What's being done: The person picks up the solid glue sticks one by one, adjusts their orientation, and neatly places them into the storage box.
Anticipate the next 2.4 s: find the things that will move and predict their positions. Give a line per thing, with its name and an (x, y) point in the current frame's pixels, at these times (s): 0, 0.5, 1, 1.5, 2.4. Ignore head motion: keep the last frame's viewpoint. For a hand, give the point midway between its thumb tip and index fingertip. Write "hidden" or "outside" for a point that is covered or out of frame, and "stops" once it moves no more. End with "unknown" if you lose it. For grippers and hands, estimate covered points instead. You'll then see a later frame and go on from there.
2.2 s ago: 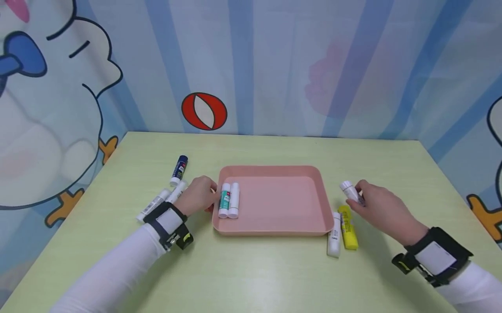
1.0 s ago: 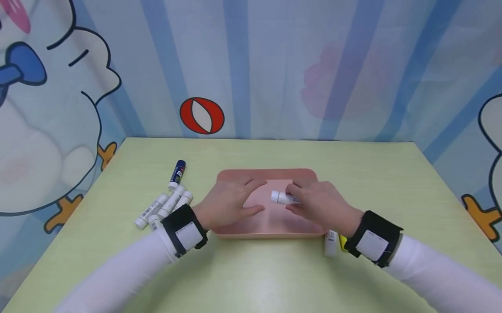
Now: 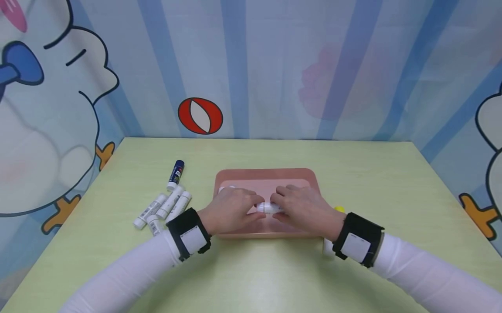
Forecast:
white glue stick: (270, 208) (264, 191) (269, 180) (272, 183) (275, 178)
left hand: (261, 208) (255, 198) (259, 190) (261, 193) (221, 184)
right hand: (274, 208) (282, 175) (275, 171) (277, 174) (281, 165)

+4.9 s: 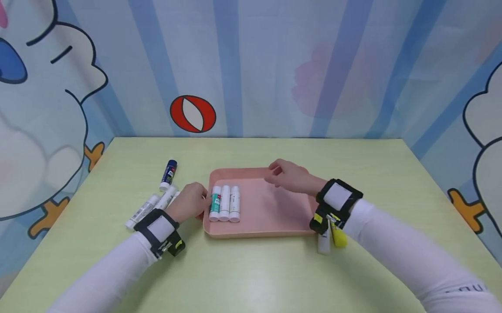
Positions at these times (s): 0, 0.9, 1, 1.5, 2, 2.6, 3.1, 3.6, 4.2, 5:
yellow glue stick: (338, 230) (338, 230) (338, 230) (336, 225) (340, 225) (345, 216) (333, 197) (308, 198) (279, 201) (266, 206)
left hand: (214, 198) (215, 198) (214, 198) (214, 198) (214, 198) (215, 199) (213, 188) (226, 177) (255, 192) (257, 204)
right hand: (266, 172) (326, 193) (327, 199) (329, 211) (330, 214) (333, 205) (321, 187) (297, 191) (271, 200) (264, 204)

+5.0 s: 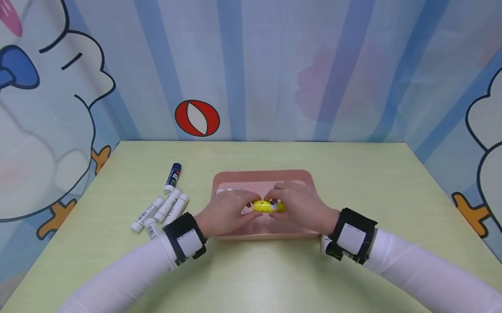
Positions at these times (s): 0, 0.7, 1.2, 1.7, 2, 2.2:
yellow glue stick: (270, 207) (262, 181) (268, 177) (271, 177) (273, 177) (270, 181)
left hand: (260, 206) (257, 184) (261, 183) (253, 184) (227, 179) (217, 182)
right hand: (267, 206) (280, 169) (270, 172) (272, 170) (274, 168) (274, 166)

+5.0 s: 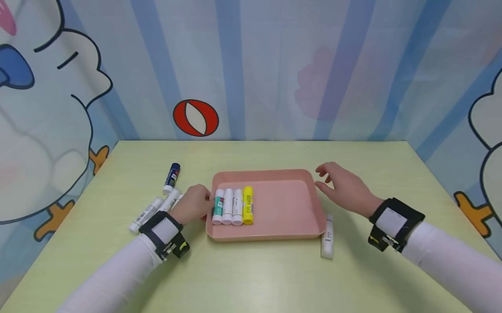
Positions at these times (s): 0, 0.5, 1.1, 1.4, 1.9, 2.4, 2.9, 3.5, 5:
white glue stick: (327, 237) (327, 237) (327, 237) (328, 237) (332, 241) (331, 242) (330, 242) (304, 212) (263, 204)
right hand: (311, 177) (327, 207) (324, 220) (322, 223) (327, 233) (326, 234) (323, 236) (300, 213) (260, 204)

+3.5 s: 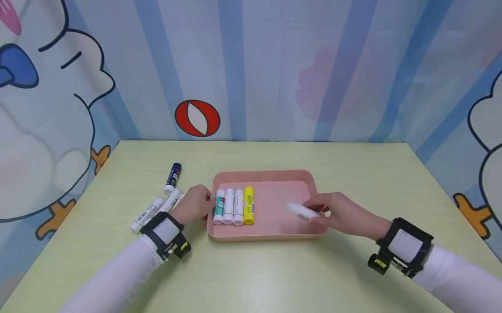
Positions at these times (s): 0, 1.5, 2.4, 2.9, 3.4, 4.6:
white glue stick: (304, 212) (264, 205) (260, 206) stops
right hand: (301, 213) (261, 204) (260, 203) (290, 173) (312, 189) (308, 202)

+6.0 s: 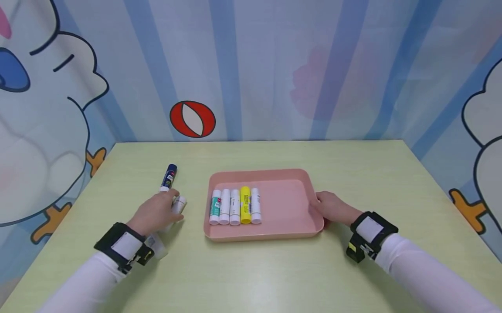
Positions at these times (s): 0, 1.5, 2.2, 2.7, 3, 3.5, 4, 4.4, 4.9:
white glue stick: (174, 212) (223, 195) (250, 209) (254, 211) (252, 208) (288, 189) (300, 190) (302, 196) (302, 197)
left hand: (187, 203) (227, 194) (249, 209) (252, 211) (246, 203) (210, 183) (215, 195) stops
right hand: (305, 200) (280, 179) (258, 206) (260, 210) (266, 209) (292, 195) (300, 195) (297, 196) (295, 196)

